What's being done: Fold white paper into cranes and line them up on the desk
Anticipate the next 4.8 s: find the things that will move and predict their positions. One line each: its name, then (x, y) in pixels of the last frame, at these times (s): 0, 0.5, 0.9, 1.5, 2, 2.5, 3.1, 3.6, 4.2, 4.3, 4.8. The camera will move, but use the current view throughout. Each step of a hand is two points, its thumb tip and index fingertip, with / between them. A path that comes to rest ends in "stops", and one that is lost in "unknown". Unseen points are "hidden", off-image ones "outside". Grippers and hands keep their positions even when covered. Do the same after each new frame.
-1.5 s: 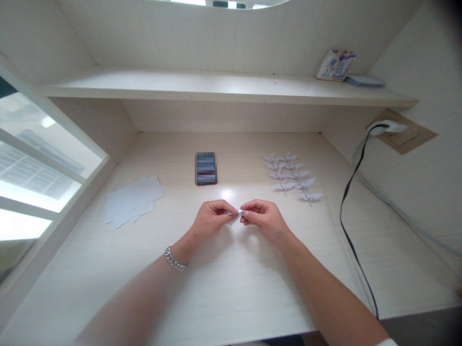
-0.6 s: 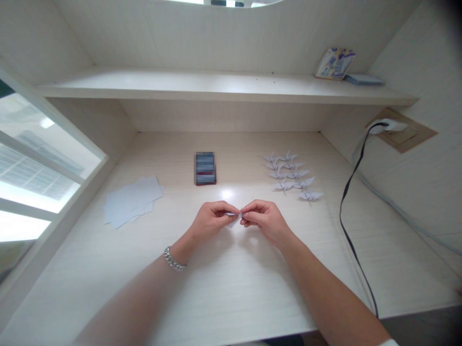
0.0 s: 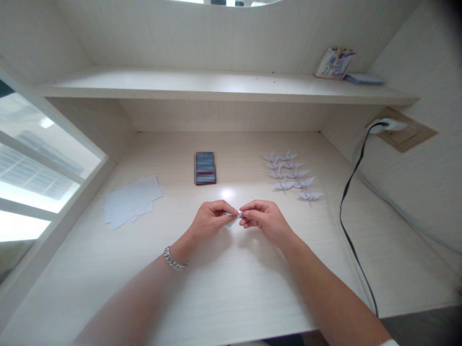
left hand: (237, 217)/(237, 216) (239, 218)/(240, 216) (236, 216)/(239, 214) (232, 207)/(236, 206) (238, 214)/(236, 204) (238, 215)/(235, 203) (237, 212)/(234, 204) (239, 218)/(234, 208) (238, 218)/(233, 207) (238, 217)/(233, 207) (237, 214)/(232, 205)

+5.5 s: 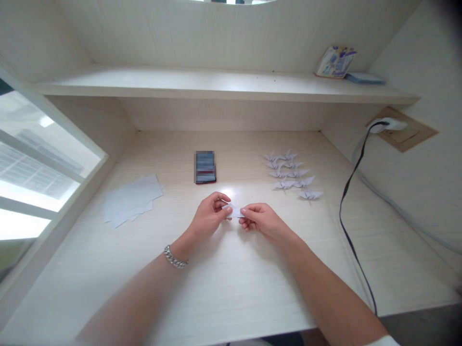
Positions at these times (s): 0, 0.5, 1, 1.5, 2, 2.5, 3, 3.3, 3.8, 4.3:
partly folded white origami paper: (235, 211) (234, 209) (233, 209) (234, 209) (235, 222) (245, 211) (238, 210) (236, 209) (235, 209) (236, 215)
left hand: (234, 209)/(230, 202) (234, 209)/(232, 203) (232, 207)/(229, 201) (234, 208)/(232, 202) (232, 218)/(235, 222) (223, 214)/(226, 216) (237, 207)/(237, 211) (236, 205)/(235, 208) (233, 208)/(235, 211) (235, 211)/(235, 216)
right hand: (240, 211)/(241, 218) (241, 210)/(241, 219) (241, 210)/(242, 216) (240, 209)/(239, 214) (242, 217)/(242, 221) (252, 208)/(252, 212) (244, 209)/(241, 213) (242, 208)/(239, 212) (241, 211)/(237, 213) (244, 218)/(246, 222)

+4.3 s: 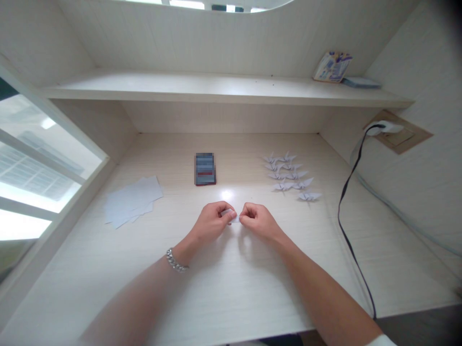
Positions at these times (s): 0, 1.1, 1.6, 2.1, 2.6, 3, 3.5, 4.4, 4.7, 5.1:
partly folded white origami paper: (235, 216) (235, 210) (238, 219) (238, 209) (234, 212) (236, 215) (237, 215) (239, 206) stops
left hand: (234, 213)/(234, 217) (232, 206)/(232, 211) (230, 217)/(233, 221) (236, 209)/(236, 211) (231, 208)/(231, 213) (234, 213)/(234, 217) (235, 213)/(236, 217) (235, 212)/(238, 205) (234, 210)/(235, 204) (235, 209)/(235, 199)
right hand: (243, 219)/(245, 223) (242, 210)/(242, 213) (243, 213)/(243, 217) (245, 207)/(244, 210) (248, 214)/(247, 217) (243, 216)/(241, 219) (241, 211)/(240, 213) (243, 206)/(242, 198) (235, 217)/(241, 192) (243, 206)/(238, 199)

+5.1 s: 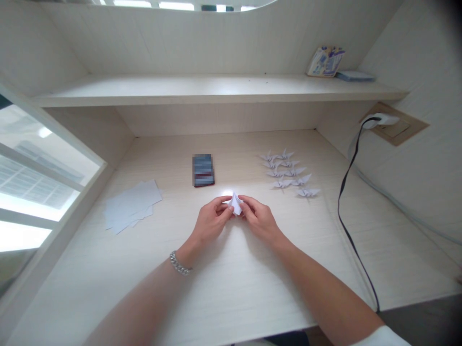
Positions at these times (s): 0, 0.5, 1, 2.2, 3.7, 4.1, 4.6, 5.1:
partly folded white origami paper: (235, 204) (235, 206) (237, 209) (235, 212) (233, 205) (238, 206) (235, 208) (231, 212)
left hand: (234, 208)/(234, 199) (234, 205)/(236, 208) (237, 208)/(236, 211) (231, 206)/(233, 204) (229, 209)/(226, 211) (234, 214)/(232, 215) (229, 212)/(235, 197) (233, 213)/(233, 206)
right hand: (242, 205)/(237, 199) (240, 205)/(237, 206) (244, 204)/(241, 208) (241, 207)/(236, 207) (240, 208)/(238, 208) (242, 209)/(239, 208) (239, 213)/(233, 203) (238, 206)/(234, 205)

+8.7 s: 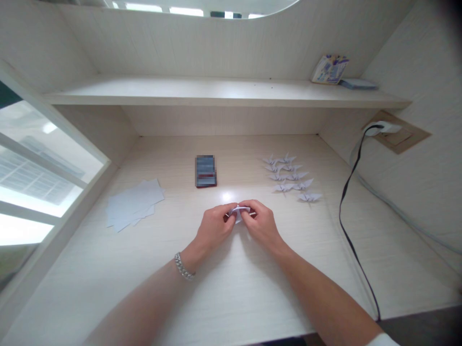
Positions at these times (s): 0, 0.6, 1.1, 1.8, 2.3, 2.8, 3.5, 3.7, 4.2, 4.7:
left hand: (234, 216)/(244, 208) (232, 212)/(234, 204) (234, 212)/(237, 203) (237, 208)/(237, 205) (236, 211)/(237, 206) (238, 215)/(239, 206) (237, 213)/(240, 209) (237, 216)/(240, 217) (236, 224)/(238, 229) (235, 212)/(238, 209)

